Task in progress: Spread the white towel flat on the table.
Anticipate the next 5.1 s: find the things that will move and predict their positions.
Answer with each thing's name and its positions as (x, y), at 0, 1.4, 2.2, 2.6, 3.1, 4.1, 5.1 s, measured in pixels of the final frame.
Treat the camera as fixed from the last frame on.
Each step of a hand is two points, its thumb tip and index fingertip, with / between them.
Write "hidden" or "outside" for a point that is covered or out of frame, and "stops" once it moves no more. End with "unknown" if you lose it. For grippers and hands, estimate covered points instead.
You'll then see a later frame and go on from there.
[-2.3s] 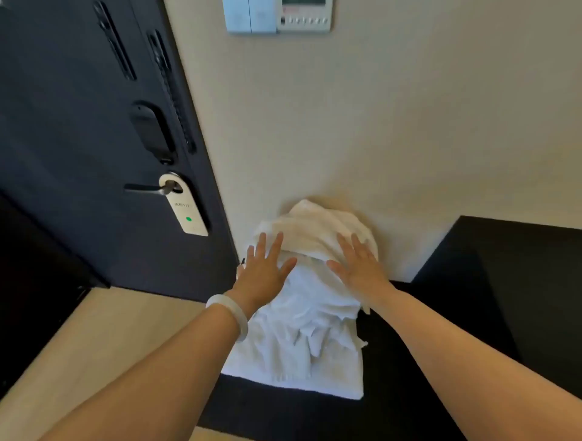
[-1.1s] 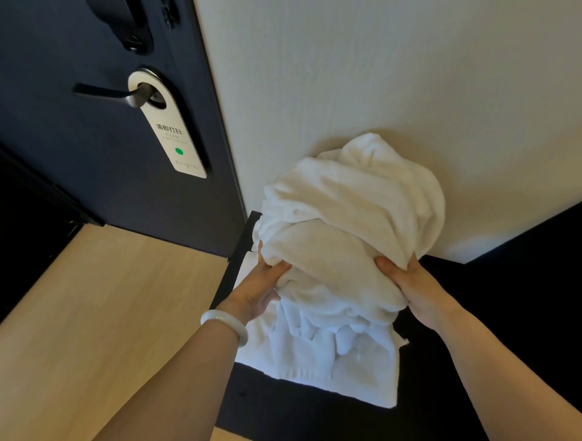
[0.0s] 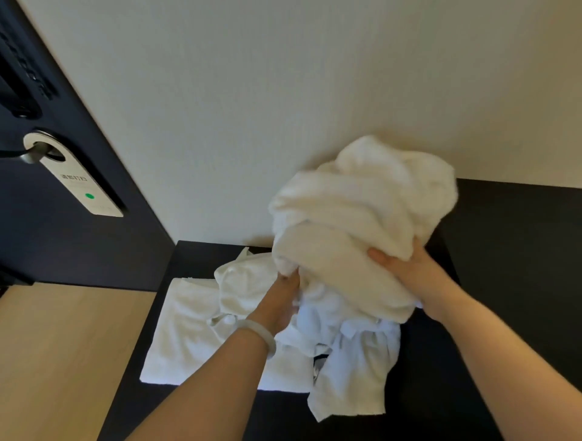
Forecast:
white towel with embossed logo: (359, 223) (346, 247) (343, 250) (348, 247) (551, 107) outside outside
crumpled white towel bundle: (341, 350) (310, 314) (317, 318) (385, 248) stops
left hand: (304, 259)/(309, 263) (290, 252)/(289, 250) (309, 243)/(302, 240) (299, 223)/(308, 221) outside outside outside
right hand: (369, 243)/(389, 218) (332, 238)/(339, 219) (348, 248)/(361, 219) (388, 245)/(391, 238) outside outside outside

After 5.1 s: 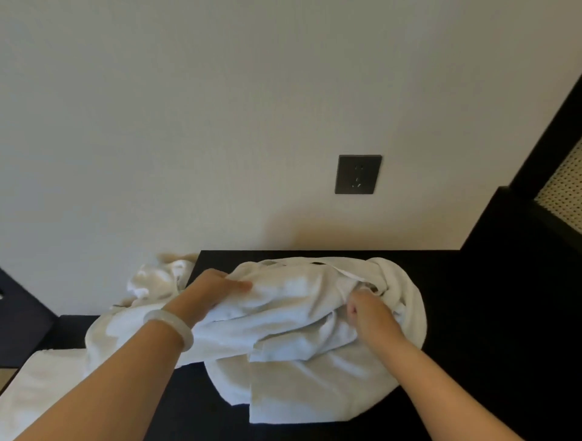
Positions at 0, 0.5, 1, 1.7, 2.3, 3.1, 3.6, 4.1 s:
white towel with embossed logo: (296, 336) (298, 333) (301, 316) (279, 331) (303, 332) (283, 333) (295, 315) (269, 306)
left hand: (256, 284)/(238, 288) (280, 239)/(277, 240) (247, 237)/(237, 232) (237, 270)/(222, 274) (258, 319)/(273, 293) (264, 203)/(250, 229) (305, 239)/(316, 242) (316, 291)/(323, 295)
right hand: (352, 307)/(355, 316) (371, 294)/(376, 299) (389, 251)/(387, 240) (334, 299)/(335, 296) (310, 372)/(338, 368) (391, 320)/(387, 319) (324, 241)/(313, 233) (338, 302)/(329, 299)

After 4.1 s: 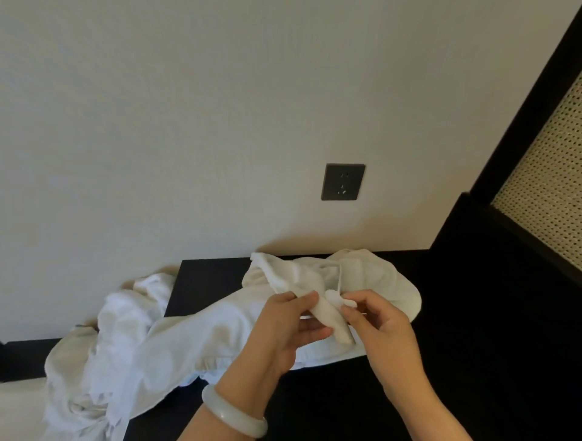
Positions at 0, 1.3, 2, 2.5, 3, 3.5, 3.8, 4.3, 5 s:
white towel with embossed logo: (273, 314) (408, 369) (406, 367) (424, 371) (409, 339) outside outside (360, 117) (370, 94)
left hand: (317, 296)/(323, 299) (403, 309)/(403, 295) (409, 305)/(409, 306) (420, 317)/(448, 323) (388, 244)/(387, 246) unknown
right hand: (341, 305)/(333, 303) outside outside outside outside outside outside outside outside

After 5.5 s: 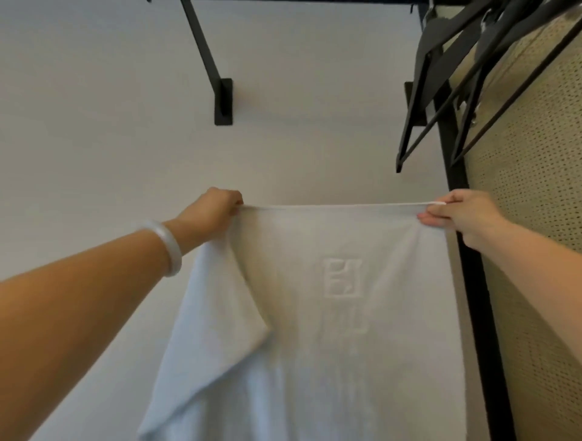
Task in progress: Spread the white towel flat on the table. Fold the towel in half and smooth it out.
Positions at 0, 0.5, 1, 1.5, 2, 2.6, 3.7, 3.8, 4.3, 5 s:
white towel with embossed logo: (318, 332) (330, 328) outside outside outside outside outside outside outside outside
left hand: (224, 210)/(235, 210) (238, 232)/(249, 231) outside outside unknown
right hand: (428, 210)/(435, 201) (413, 227)/(419, 220) outside/(467, 431) outside unknown

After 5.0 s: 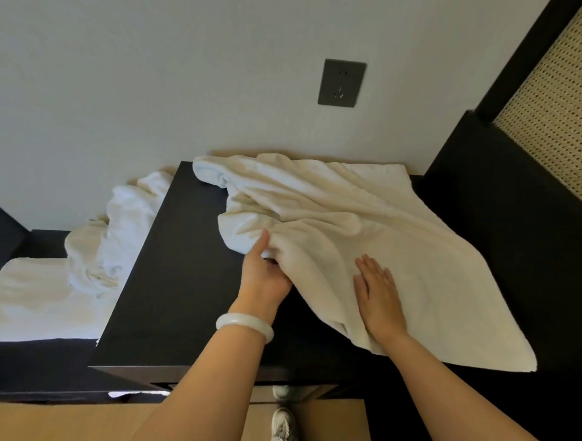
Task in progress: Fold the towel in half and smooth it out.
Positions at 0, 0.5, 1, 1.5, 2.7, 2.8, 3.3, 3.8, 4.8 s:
white towel with embossed logo: (368, 255) (348, 257) (347, 258) (339, 260) (330, 274) (329, 273) (325, 272) (315, 274) (302, 275)
left hand: (277, 230)/(289, 235) (199, 254)/(206, 268) (213, 269)/(209, 254) (203, 310)/(191, 323) (155, 381)/(151, 329) (159, 355)/(146, 312) (229, 319)/(229, 287) (196, 249)/(170, 244) (243, 259)/(233, 232)
right hand: (358, 275)/(357, 257) (349, 281)/(348, 257) (335, 295)/(347, 265) (331, 295)/(346, 267) (331, 310)/(346, 277) (330, 309)/(347, 278) (344, 286)/(352, 261) (329, 267)/(333, 254) (372, 265)/(381, 243)

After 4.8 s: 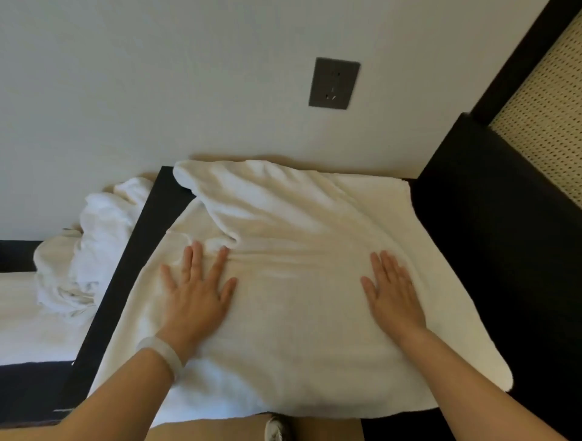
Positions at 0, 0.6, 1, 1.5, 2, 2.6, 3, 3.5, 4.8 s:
white towel with embossed logo: (296, 291) (283, 293) (283, 293) (282, 295) (294, 288) (290, 258) (282, 244) (284, 241) (273, 232)
left hand: (231, 276)/(219, 245) (337, 313)/(338, 288) (346, 316)/(348, 288) (346, 314)/(342, 286) (307, 322)/(307, 294) (176, 264)/(168, 253) (151, 208)/(147, 222) (185, 213)/(181, 209) (201, 180)/(203, 181)
right hand: (369, 278)/(377, 253) (441, 287)/(452, 283) (447, 290)/(451, 295) (433, 274)/(433, 260) (367, 282)/(376, 264) (303, 226)/(306, 216) (311, 218)/(306, 215) (296, 209)/(306, 196) (279, 213)/(282, 207)

